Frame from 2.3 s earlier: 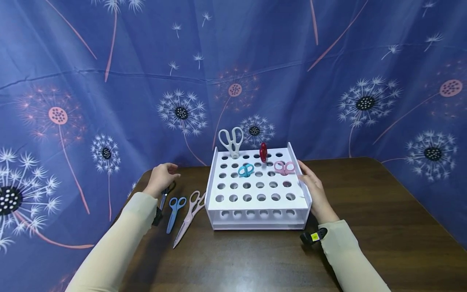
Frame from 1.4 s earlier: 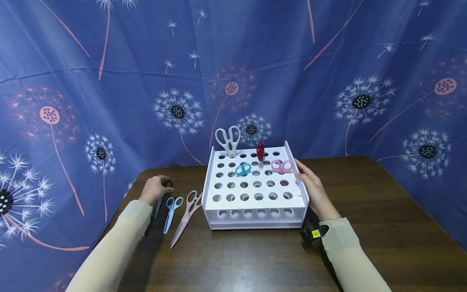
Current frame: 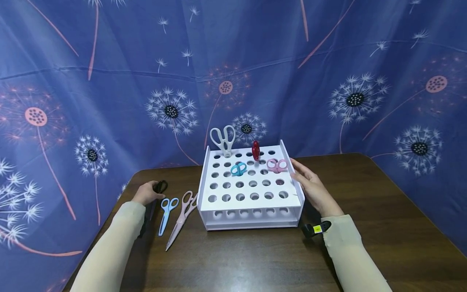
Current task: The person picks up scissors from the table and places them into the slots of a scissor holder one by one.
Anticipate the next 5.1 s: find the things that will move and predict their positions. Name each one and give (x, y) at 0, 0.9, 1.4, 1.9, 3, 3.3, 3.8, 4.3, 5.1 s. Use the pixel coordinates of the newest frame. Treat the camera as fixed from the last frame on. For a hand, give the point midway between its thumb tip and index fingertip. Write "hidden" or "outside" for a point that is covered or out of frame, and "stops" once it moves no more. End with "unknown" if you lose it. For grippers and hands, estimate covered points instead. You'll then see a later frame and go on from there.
black-handled scissors: (157, 195) (158, 192) (158, 196) (158, 197) (161, 182) (167, 174) (171, 162) (174, 162) (178, 153)
left hand: (162, 191) (159, 189) (157, 191) (152, 190) (160, 170) (165, 161) (165, 150) (166, 150) (166, 139)

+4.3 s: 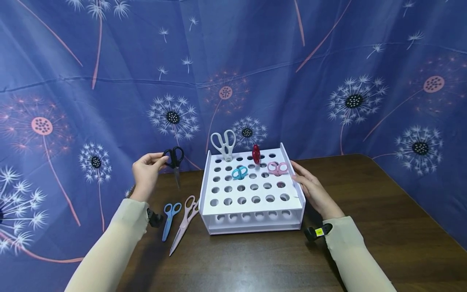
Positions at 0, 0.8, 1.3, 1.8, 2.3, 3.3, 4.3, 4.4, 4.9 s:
black-handled scissors: (176, 166) (179, 156) (177, 146) (186, 147) (207, 153) (224, 160) (222, 169) (222, 170) (226, 177)
left hand: (168, 155) (168, 144) (162, 134) (172, 135) (193, 142) (213, 151) (213, 160) (214, 161) (220, 169)

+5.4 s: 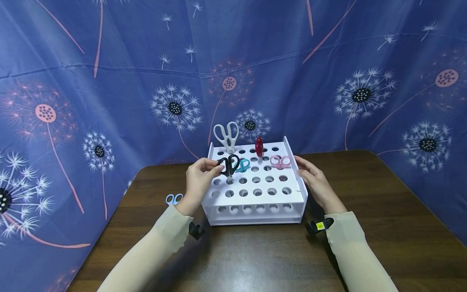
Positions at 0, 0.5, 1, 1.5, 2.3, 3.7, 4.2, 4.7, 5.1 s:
left hand: (225, 166) (226, 169) (226, 171) (226, 171) (226, 168) (213, 166) (201, 168) (186, 176) (179, 186)

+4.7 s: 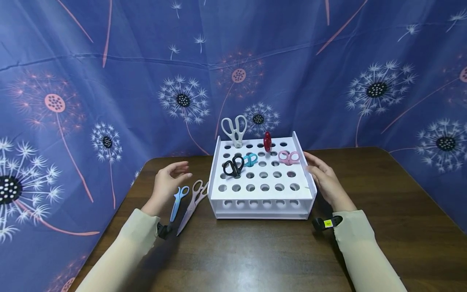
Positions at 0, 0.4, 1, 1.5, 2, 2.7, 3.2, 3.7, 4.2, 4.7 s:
light blue scissors: (177, 200) (177, 200) (177, 200) (177, 200) (173, 201) (171, 202) (170, 202) (166, 201) (163, 190) (158, 175)
left hand: (193, 170) (186, 179) (182, 186) (182, 190) (181, 193) (181, 196) (181, 194) (174, 187) (169, 174) (167, 159)

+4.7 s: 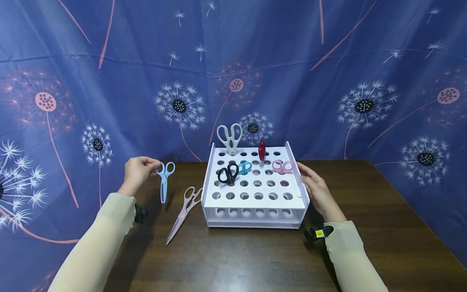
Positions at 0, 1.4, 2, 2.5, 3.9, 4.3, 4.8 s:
light blue scissors: (164, 178) (180, 147) (191, 148) (208, 155) (253, 166) (265, 173) (270, 183)
left hand: (161, 164) (175, 129) (181, 131) (198, 140) (241, 156) (254, 162) (265, 172)

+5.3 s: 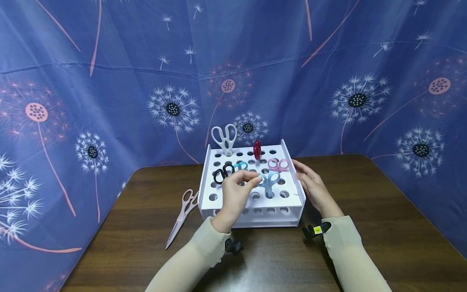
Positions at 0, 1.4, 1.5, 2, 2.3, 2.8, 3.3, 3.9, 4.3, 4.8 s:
left hand: (265, 178) (269, 187) (269, 187) (267, 187) (261, 188) (256, 191) (250, 197) (238, 203) (227, 210) (214, 219)

